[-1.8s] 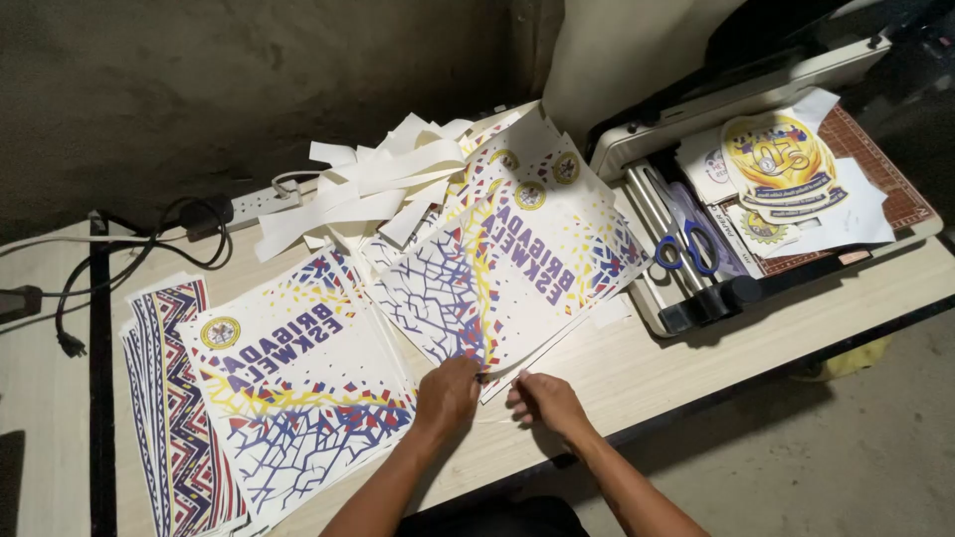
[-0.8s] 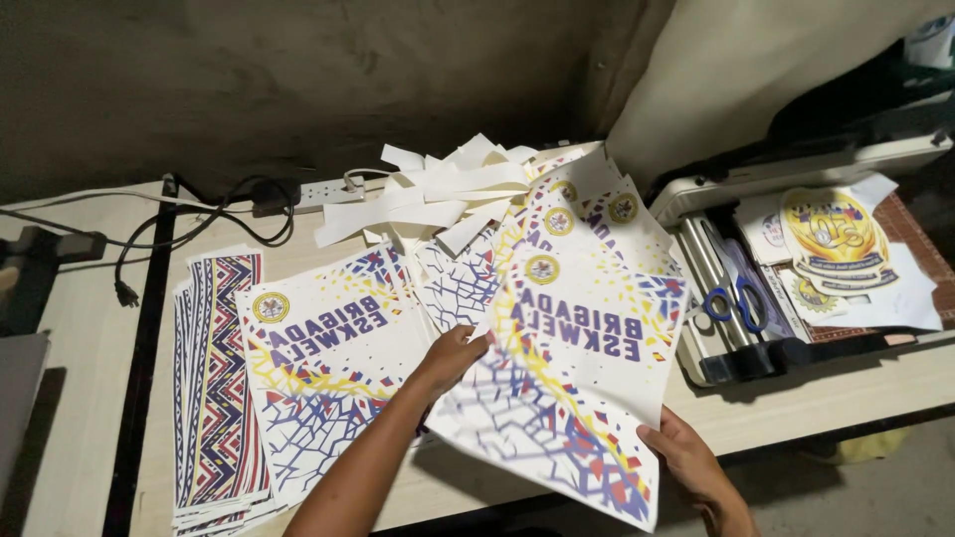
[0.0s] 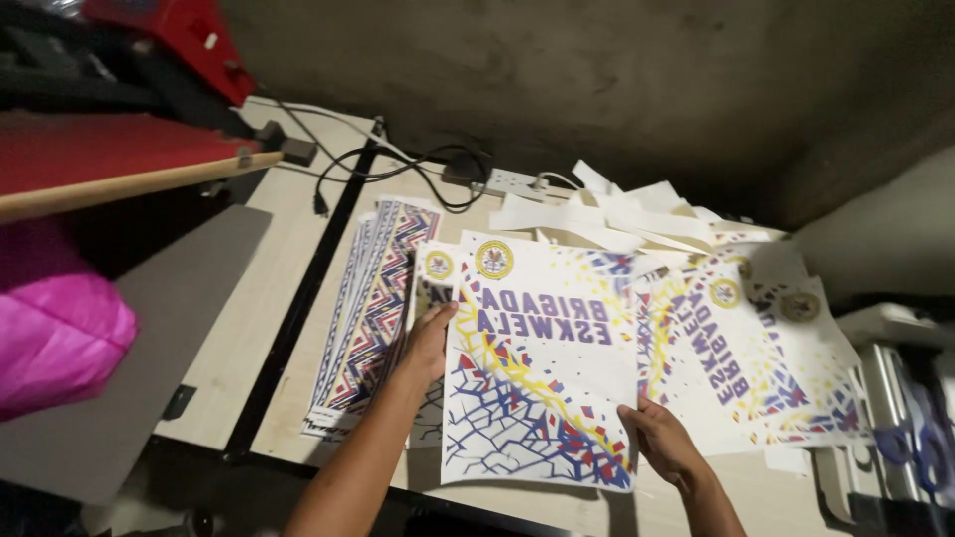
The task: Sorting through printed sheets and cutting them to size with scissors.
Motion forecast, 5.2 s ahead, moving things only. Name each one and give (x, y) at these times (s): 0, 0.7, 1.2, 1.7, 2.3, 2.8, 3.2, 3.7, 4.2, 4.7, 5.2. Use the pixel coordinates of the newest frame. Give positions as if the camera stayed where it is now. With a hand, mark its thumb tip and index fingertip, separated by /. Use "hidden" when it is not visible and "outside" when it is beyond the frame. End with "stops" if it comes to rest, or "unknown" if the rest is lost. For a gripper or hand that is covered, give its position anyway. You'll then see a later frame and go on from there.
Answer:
Brigada Eskwela printed sheet: (540, 361) (483, 335) (494, 348) (494, 348) (494, 348) (494, 348) (494, 348) hidden hidden hidden hidden
Brigada Eskwela printed sheet: (689, 355) (689, 355) (667, 350) (668, 360) (693, 364) (690, 392) (583, 343) (479, 341) (484, 339) (493, 353) (493, 353)
Brigada Eskwela printed sheet: (798, 365) (798, 365) (798, 365) (798, 365) (798, 365) (798, 365) (798, 365) (798, 365) (798, 365) (705, 362) (726, 365)
left hand: (455, 304)/(468, 302) (458, 386)/(450, 339) (453, 400)/(463, 337) (446, 406)/(465, 338) (543, 386)/(531, 361) (612, 359)/(603, 363) (514, 355)/(513, 340) (383, 398)/(381, 385) (413, 418)/(407, 391) (480, 428)/(480, 384) (481, 429)/(479, 383)
right hand: (623, 405)/(613, 407) (556, 363)/(553, 369) (616, 399)/(630, 383) (606, 448)/(631, 415) (674, 448)/(676, 435) (668, 500)/(668, 481) (614, 449)/(598, 462) (540, 392)/(534, 392) (552, 388)/(550, 382) (639, 409)/(650, 397) (635, 422)/(658, 402)

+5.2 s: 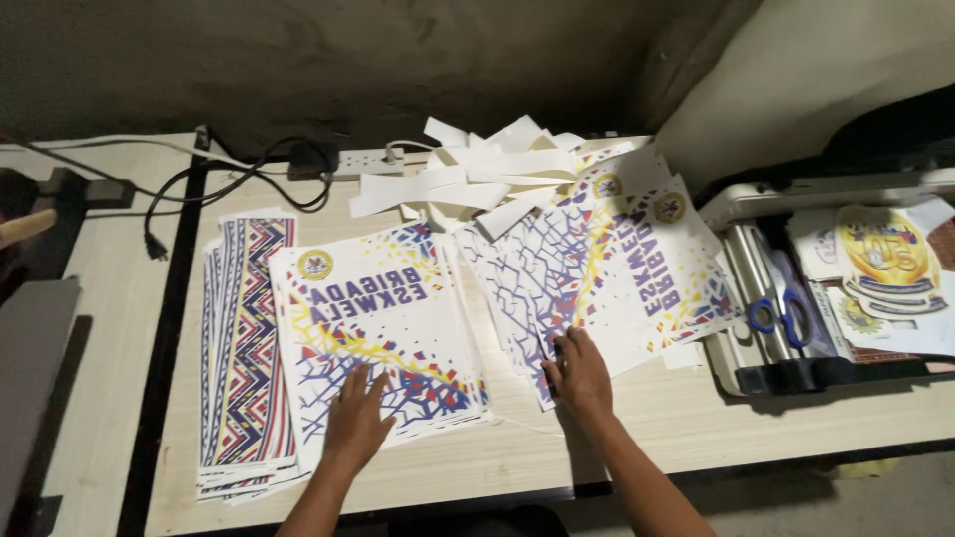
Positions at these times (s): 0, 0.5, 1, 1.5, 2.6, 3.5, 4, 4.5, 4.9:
Brigada Eskwela printed sheet: (604, 283) (630, 287) (615, 327) (507, 311) (361, 343) (366, 350) stops
Brigada Eskwela printed sheet: hidden hidden (611, 287) (611, 287) (611, 287) (588, 300) (589, 313) (552, 334) (501, 338)
left hand: (395, 420)/(382, 374) (411, 401)/(396, 366) (517, 309)/(524, 310) (436, 346)/(445, 327) (389, 421)/(379, 384) (396, 419)/(384, 391) (525, 317)/(540, 327) (521, 332)/(538, 330) (459, 389)/(465, 372)
right hand: (544, 363)/(561, 336) (578, 360)/(578, 349) (588, 453)/(582, 434) (562, 376)/(579, 368) (449, 353)/(458, 339) (567, 408)/(558, 393) (601, 432)/(597, 419) (626, 406)/(596, 404) (581, 372)/(575, 356)

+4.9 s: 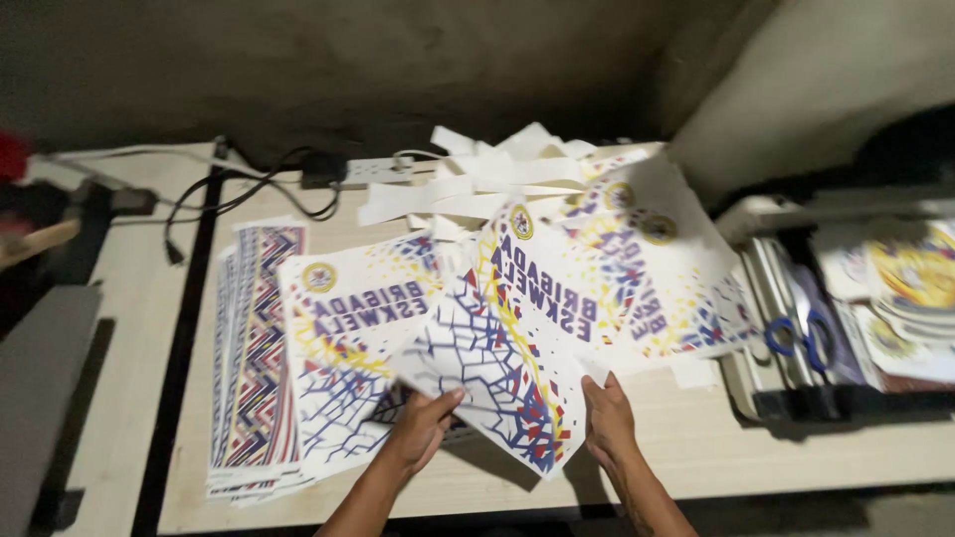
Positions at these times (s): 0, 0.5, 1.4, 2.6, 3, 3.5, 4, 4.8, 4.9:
Brigada Eskwela printed sheet: (507, 340) (422, 338) (373, 351) (373, 351) (373, 351) (373, 351) (373, 351) hidden hidden
Brigada Eskwela printed sheet: (634, 291) (634, 291) (634, 291) (596, 291) (592, 343) (552, 357) (458, 356) (363, 346) (363, 356)
left hand: (459, 391)/(467, 374) (339, 414)/(342, 401) (403, 406)/(385, 361) (470, 390)/(455, 358) (518, 325)/(528, 327) (493, 363)/(513, 361) (375, 450)/(389, 436) (383, 419)/(374, 381) (388, 426)/(379, 382)
right hand: (586, 378)/(581, 361) (494, 334)/(492, 321) (483, 330)/(489, 315) (567, 393)/(566, 378) (624, 476)/(622, 463) (618, 422)/(596, 420) (531, 390)/(528, 376) (439, 351)/(454, 338) (453, 349)/(467, 331)

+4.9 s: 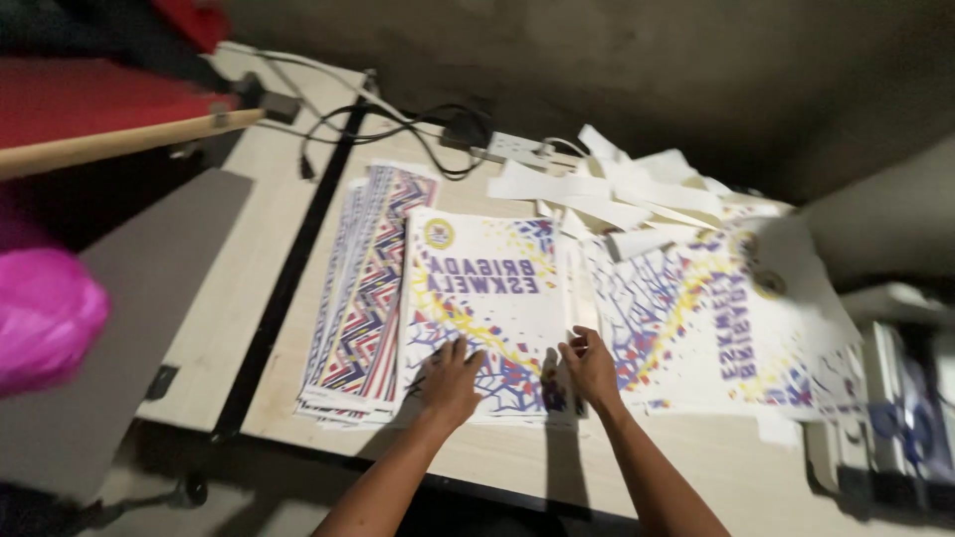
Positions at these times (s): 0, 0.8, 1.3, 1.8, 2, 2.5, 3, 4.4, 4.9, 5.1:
Brigada Eskwela printed sheet: (698, 321) (687, 336) (682, 332) (645, 370) (634, 385) (616, 381) (585, 380) (488, 323) stops
left hand: (484, 397)/(485, 352) (476, 404)/(483, 353) (518, 382)/(512, 348) (637, 357)/(637, 357) (644, 367)/(644, 362) (601, 390)/(588, 368) (524, 434)/(510, 412) (430, 330)/(403, 298) (438, 336)/(413, 299) (440, 337)/(414, 298)
right hand: (563, 344)/(576, 331) (619, 398)/(632, 378) (671, 410)/(673, 402) (725, 518)/(722, 503) (727, 510)/(725, 509) (725, 455)/(712, 445) (696, 443)/(691, 429) (557, 359)/(586, 340) (553, 342)/(564, 354) (551, 339)/(559, 347)

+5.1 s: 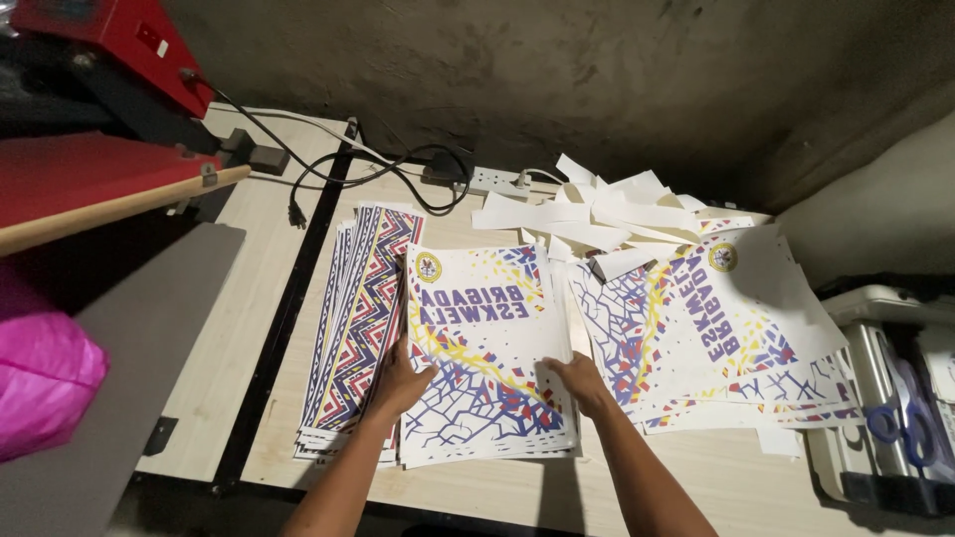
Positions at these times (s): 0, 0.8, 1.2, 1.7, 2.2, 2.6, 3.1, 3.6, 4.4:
Brigada Eskwela printed sheet: (485, 352) (511, 400) (496, 403) (519, 370) (512, 329) (543, 317) (562, 325) (556, 314) (496, 370)
stack of Brigada Eskwela sheets: (485, 355) (511, 400) (496, 402) (519, 369) (512, 329) (543, 317) (555, 325) (556, 313) (496, 370)
left hand: (437, 367)/(408, 330) (432, 377)/(418, 374) (444, 397)/(419, 369) (435, 366)/(440, 351) (447, 341)/(445, 353) (463, 354)/(456, 317) (475, 353)/(476, 327) (474, 361)/(468, 343) (431, 376)/(432, 368)
right hand: (547, 359)/(556, 366) (584, 408)/(585, 411) (558, 387)/(557, 382) (594, 378)/(588, 357) (587, 351)/(586, 331) (587, 337)/(596, 315) (589, 341)/(592, 326) (580, 362)/(569, 366) (559, 397)/(556, 387)

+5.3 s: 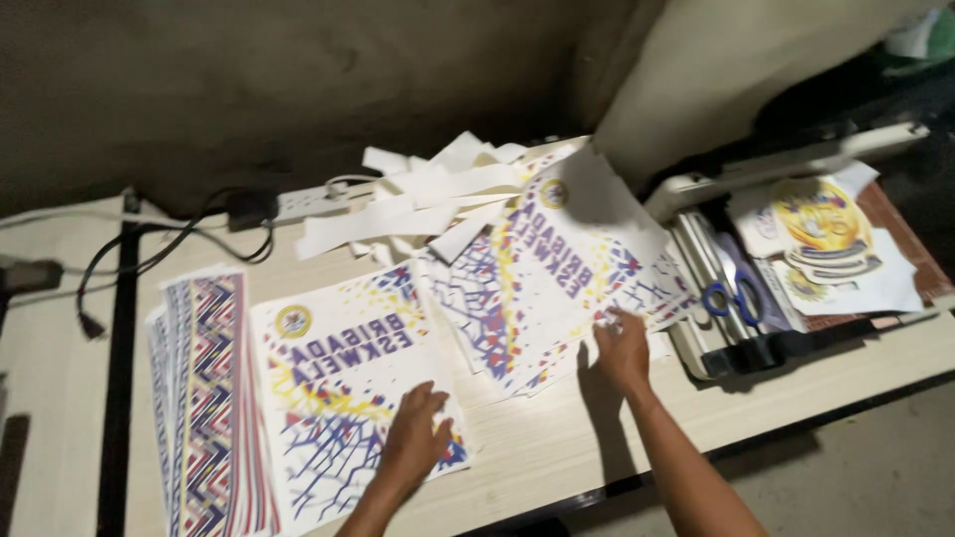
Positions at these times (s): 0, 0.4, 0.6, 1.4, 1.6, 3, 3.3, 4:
Brigada Eskwela sheet with wide margin: (530, 273) (562, 267) (569, 261) (613, 248) (596, 245) (417, 377) (425, 374) (409, 383)
blue-handled scissors: (728, 289) (728, 289) (728, 289) (728, 289) (728, 289) (727, 267) (630, 408) (550, 466)
left hand: (450, 420)/(445, 395) (492, 425)/(480, 393) (496, 424)/(483, 393) (522, 314)/(593, 285) (499, 268)/(530, 246) (503, 400)/(500, 401) (512, 400)/(512, 398) (510, 406)/(507, 406)
right hand: (596, 328)/(611, 312) (657, 261)/(671, 235) (656, 250)/(663, 235) (698, 209)/(693, 204) (697, 224)/(684, 196) (720, 292)/(745, 303) (645, 431)/(636, 414) (544, 474)/(547, 490)

